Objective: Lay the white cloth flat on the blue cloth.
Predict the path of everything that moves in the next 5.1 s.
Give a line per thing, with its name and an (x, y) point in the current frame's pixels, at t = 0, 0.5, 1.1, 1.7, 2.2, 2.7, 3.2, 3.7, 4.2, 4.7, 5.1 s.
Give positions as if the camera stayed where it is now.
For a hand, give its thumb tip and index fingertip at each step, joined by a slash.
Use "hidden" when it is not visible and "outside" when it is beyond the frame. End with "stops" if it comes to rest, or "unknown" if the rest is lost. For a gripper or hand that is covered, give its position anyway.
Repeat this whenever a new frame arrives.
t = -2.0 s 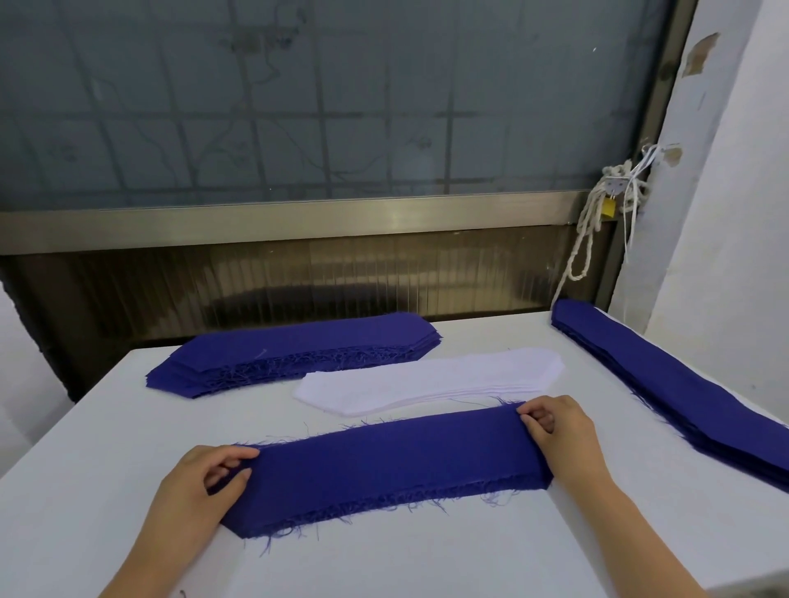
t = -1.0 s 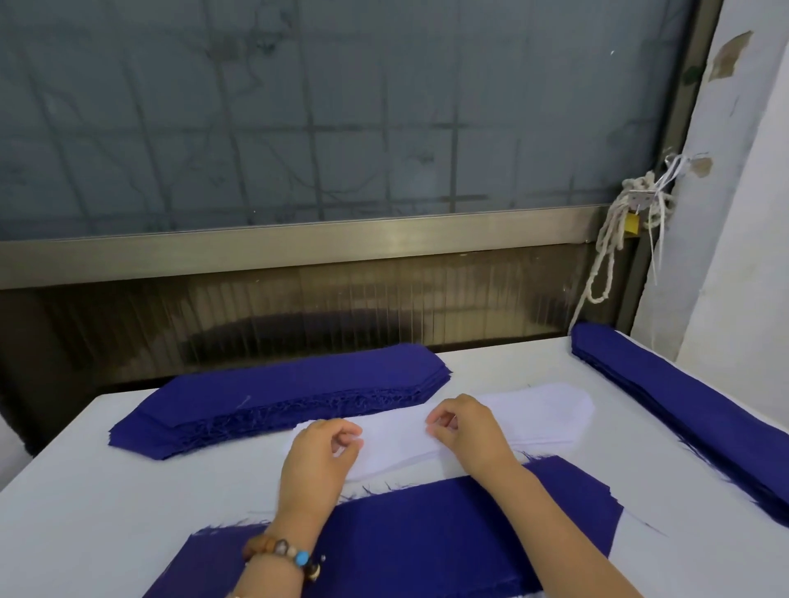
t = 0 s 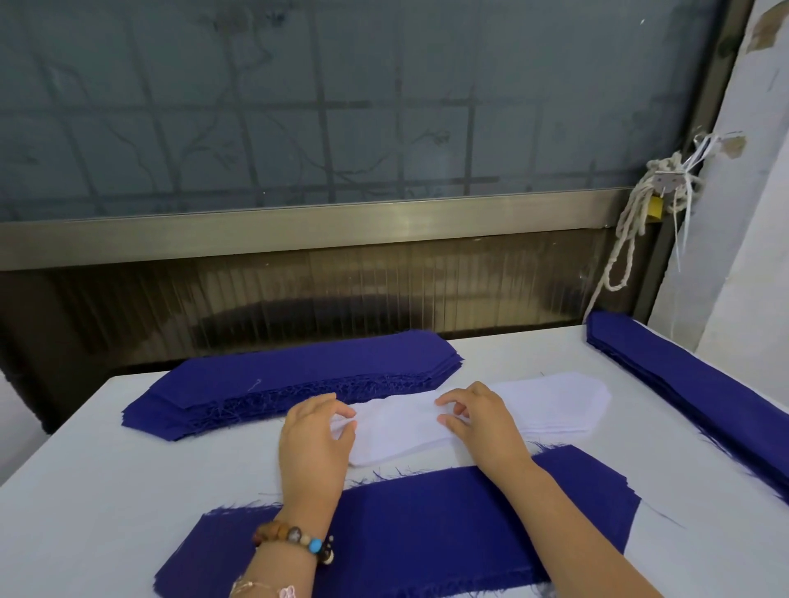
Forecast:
white cloth strip: (434, 419) (435, 414) (454, 411) (453, 410) (451, 410) (450, 410) (444, 395) (422, 407) (394, 426) (403, 492) (403, 519)
left hand: (349, 421)/(355, 414) (336, 432)/(371, 416) (334, 437)/(356, 435) (332, 432)/(352, 429) (330, 405)/(328, 397) (306, 415)/(322, 397) (297, 402)/(301, 383) (259, 397)/(266, 384) (232, 430)/(238, 419) (216, 502)/(225, 496) (213, 527)/(226, 521)
right hand: (439, 410)/(436, 396) (441, 410)/(435, 366) (471, 397)/(472, 393) (553, 383)/(547, 382) (586, 385)/(585, 383) (578, 366)/(595, 363) (587, 359)/(596, 359) (566, 362)/(570, 363) (547, 372)/(549, 373) (571, 416)/(578, 417) (578, 442)/(581, 442)

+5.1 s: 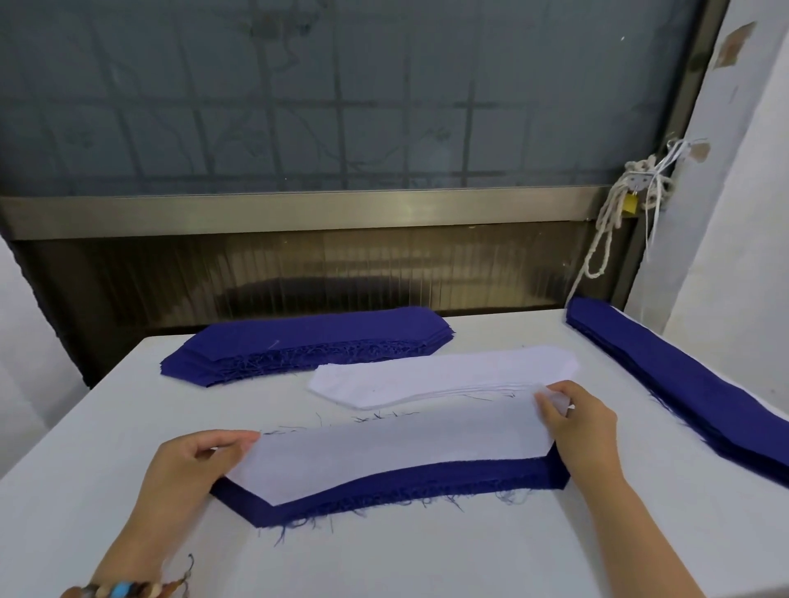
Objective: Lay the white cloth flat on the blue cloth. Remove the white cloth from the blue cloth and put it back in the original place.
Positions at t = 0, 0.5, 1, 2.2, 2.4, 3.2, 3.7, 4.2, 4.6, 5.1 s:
left hand: (245, 445)/(257, 439) (249, 455)/(261, 449) (250, 458)/(259, 446) (253, 446)/(261, 437) (269, 459)/(276, 448) (262, 446)/(278, 444) (330, 368)/(337, 364) (353, 374)/(352, 367) (344, 369)/(318, 358) (336, 367)/(332, 355)
right hand: (543, 393)/(546, 393) (543, 406)/(547, 412) (551, 412)/(554, 415) (549, 408)/(540, 403) (527, 413)/(519, 411) (529, 410)/(516, 413) (495, 373)/(489, 369) (448, 371)/(449, 370) stops

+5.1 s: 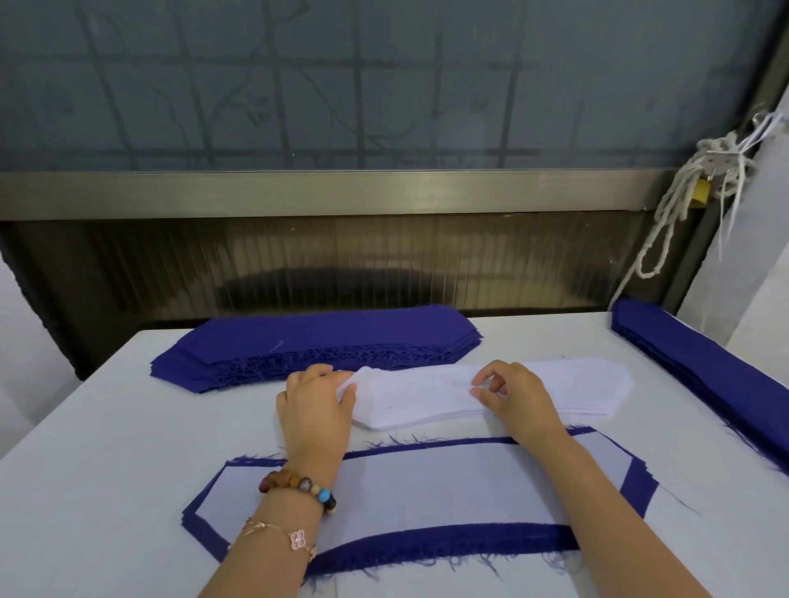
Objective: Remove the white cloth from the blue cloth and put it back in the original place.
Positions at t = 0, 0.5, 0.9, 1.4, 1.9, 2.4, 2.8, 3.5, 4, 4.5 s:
white cloth strip: (467, 391) (469, 385) (472, 385) (462, 387) (461, 384) (461, 386) (465, 381) (428, 395) (425, 455) (421, 472)
left hand: (347, 376)/(343, 361) (347, 394)/(379, 371) (337, 393)/(361, 399) (338, 385)/(356, 374) (333, 386)/(335, 366) (333, 381)/(323, 354) (333, 380)/(338, 362) (249, 403)/(254, 378) (236, 471)/(244, 455) (233, 492)/(243, 476)
right hand: (471, 386)/(475, 383) (470, 387)/(480, 359) (481, 383)/(473, 357) (537, 371)/(542, 364) (587, 367)/(597, 366) (615, 367)/(623, 369) (624, 351)/(628, 353) (606, 374)/(611, 380) (618, 422)/(618, 431) (611, 443)/(615, 453)

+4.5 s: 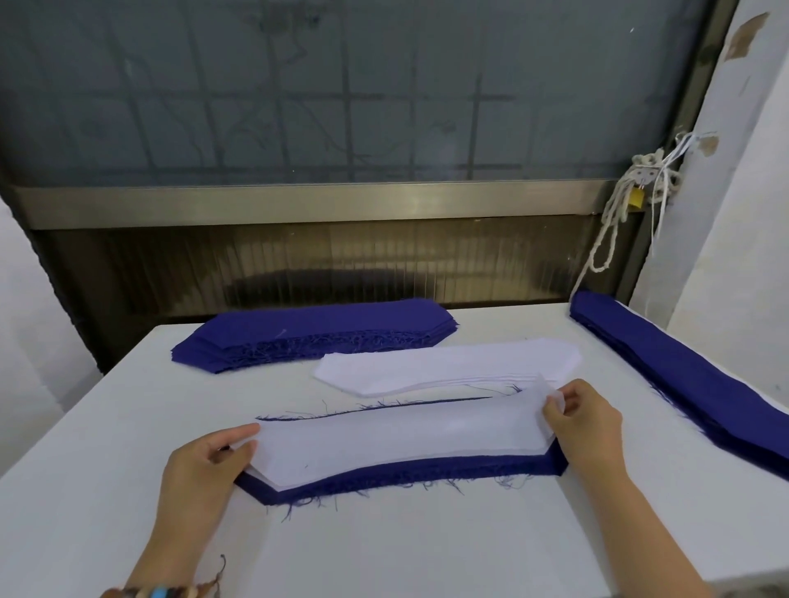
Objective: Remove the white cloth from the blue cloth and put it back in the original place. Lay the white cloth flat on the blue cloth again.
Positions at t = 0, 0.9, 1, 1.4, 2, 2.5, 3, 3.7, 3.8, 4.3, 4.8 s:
left hand: (251, 443)/(260, 429) (249, 448)/(253, 426) (248, 447)/(251, 426) (239, 451)/(246, 427) (266, 434)/(281, 419) (268, 451)/(294, 439) (267, 355)/(272, 336) (264, 323)/(261, 318) (262, 324)/(251, 315) (257, 327)/(223, 312) (233, 329)/(212, 317)
right hand: (555, 400)/(556, 406) (550, 409)/(554, 398) (550, 408)/(554, 398) (551, 408)/(554, 398) (538, 398)/(526, 396) (499, 401)/(502, 413) (426, 344)/(422, 347) (326, 318)/(329, 319) (325, 319)/(330, 319) (330, 318)/(331, 302) (331, 317)/(332, 304)

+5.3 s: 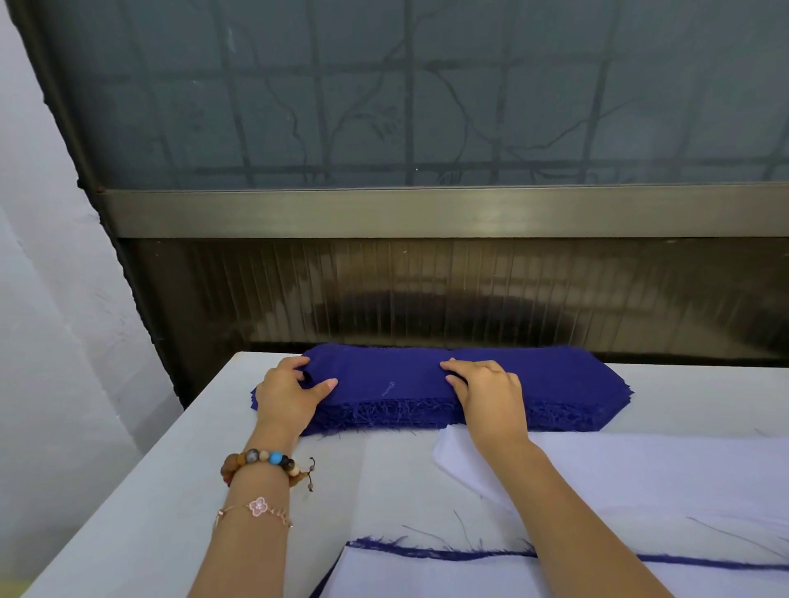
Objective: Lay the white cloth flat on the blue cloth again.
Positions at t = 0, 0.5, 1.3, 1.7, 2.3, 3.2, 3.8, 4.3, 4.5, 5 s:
blue cloth strip: (436, 372) (436, 373) (436, 368) (436, 365) (440, 366) (459, 367) (524, 433) (580, 549) (592, 577) outside
left hand: (333, 377)/(302, 359) (331, 351)/(322, 357) (306, 353)/(317, 340) (306, 356)/(316, 345) (307, 356)/(313, 347) (323, 366)/(316, 337) (331, 416)/(327, 389) (335, 509)/(336, 482) (336, 534)/(339, 501) (348, 584)/(347, 539)
right hand: (452, 367)/(449, 350) (453, 367)/(448, 349) (450, 374)/(460, 344) (524, 358)/(529, 351) (585, 365)/(612, 375) (627, 352)/(626, 361) (743, 416)/(731, 431) outside outside outside

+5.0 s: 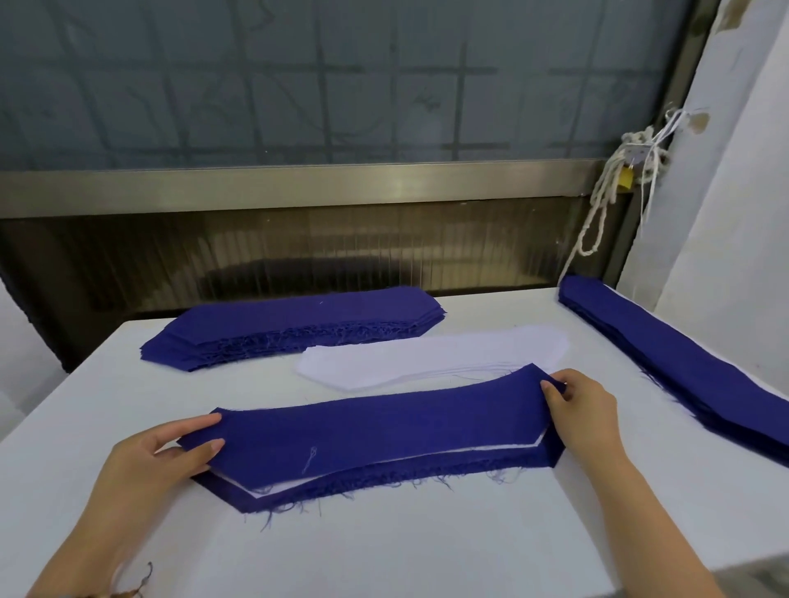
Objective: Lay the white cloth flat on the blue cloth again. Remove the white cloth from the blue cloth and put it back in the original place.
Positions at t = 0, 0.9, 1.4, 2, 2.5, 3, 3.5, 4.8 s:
blue cloth strip: (380, 425) (387, 435) (385, 434) (387, 434) (383, 444) stops
left hand: (217, 439)/(214, 413) (214, 443)/(222, 427) (214, 448)/(221, 436) (200, 453)/(221, 434) (200, 443)/(224, 424) (253, 458)/(265, 435) (255, 390)/(268, 389) (228, 322)/(183, 305)
right hand: (549, 382)/(545, 391) (544, 383)/(552, 392) (543, 382)/(554, 394) (552, 382)/(563, 398) (553, 381)/(555, 384) (505, 400)/(504, 403) (466, 367)/(462, 369) (296, 311)/(301, 298)

